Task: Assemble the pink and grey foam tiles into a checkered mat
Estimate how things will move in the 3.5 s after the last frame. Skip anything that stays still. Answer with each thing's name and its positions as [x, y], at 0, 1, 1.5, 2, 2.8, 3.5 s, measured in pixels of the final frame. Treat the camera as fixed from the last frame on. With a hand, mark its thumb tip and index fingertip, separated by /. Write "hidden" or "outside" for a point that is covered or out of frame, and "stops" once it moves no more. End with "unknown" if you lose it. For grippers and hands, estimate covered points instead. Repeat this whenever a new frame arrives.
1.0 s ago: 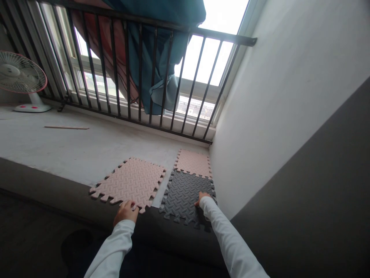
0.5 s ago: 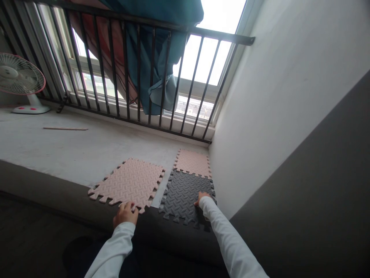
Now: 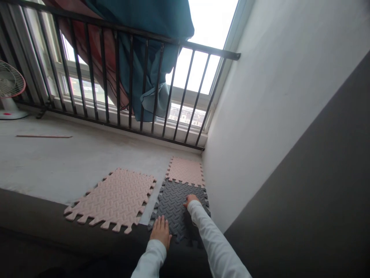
pink foam tile: [186, 171] [186, 158] [187, 151] [122, 191] [117, 200] [117, 200]
left hand: [169, 234]/[167, 219] [173, 227]/[171, 226] [172, 225]/[172, 226] [153, 235]/[160, 226] [124, 214]/[125, 212] [115, 221]/[114, 220]

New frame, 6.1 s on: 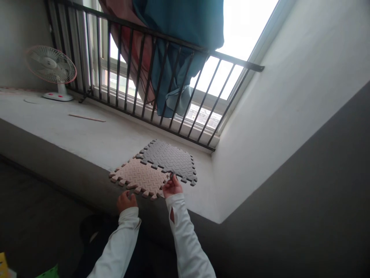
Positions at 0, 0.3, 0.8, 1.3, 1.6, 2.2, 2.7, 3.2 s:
grey foam tile: [169, 160] [144, 171] [144, 172] [145, 172] [145, 172] [144, 169] [132, 163] [132, 163]
right hand: [172, 175]/[172, 176] [141, 199]/[140, 199] [157, 204]/[159, 199] [154, 200]/[157, 200] [154, 195]/[155, 197] [151, 192]/[153, 193] [139, 185]/[141, 185] [144, 185]/[145, 179]

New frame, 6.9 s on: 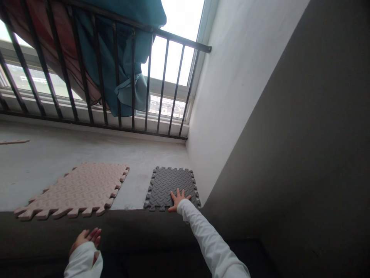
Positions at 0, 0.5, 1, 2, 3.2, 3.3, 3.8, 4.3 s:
pink foam tile: [84, 186] [84, 186] [84, 186] [84, 186] [136, 189] [146, 189] stops
grey foam tile: hidden [172, 189] [172, 188] [172, 187] [177, 180] stops
left hand: [90, 232]/[88, 230] [89, 232]/[88, 231] [92, 231]/[91, 230] [100, 218]/[98, 217] [164, 204]/[165, 204] [171, 205]/[173, 205] [171, 211]/[172, 206] [158, 207]/[165, 198]

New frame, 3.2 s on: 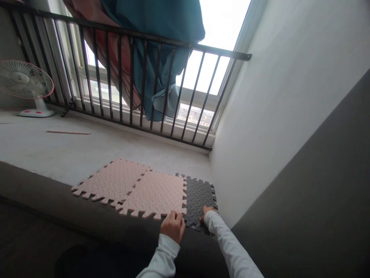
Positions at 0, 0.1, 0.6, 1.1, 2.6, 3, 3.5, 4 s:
pink foam tile: [156, 194] [164, 196] [164, 197] [164, 197] [148, 186] stops
left hand: [180, 218]/[181, 218] [187, 223]/[189, 222] [186, 228]/[187, 222] [173, 218]/[181, 211] [151, 204]/[159, 197] stops

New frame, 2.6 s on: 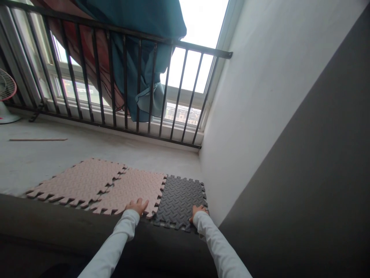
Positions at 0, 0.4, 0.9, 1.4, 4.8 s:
right hand: [190, 222]/[195, 208] [190, 222]/[195, 208] [190, 222]/[195, 208] [190, 222]/[195, 208] [155, 183]/[162, 178]

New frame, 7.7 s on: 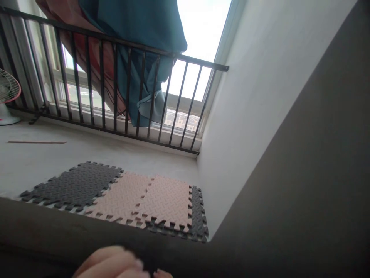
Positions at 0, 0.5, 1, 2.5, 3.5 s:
pink foam tile: [167, 202] [167, 202] [167, 201] [181, 175] [182, 173]

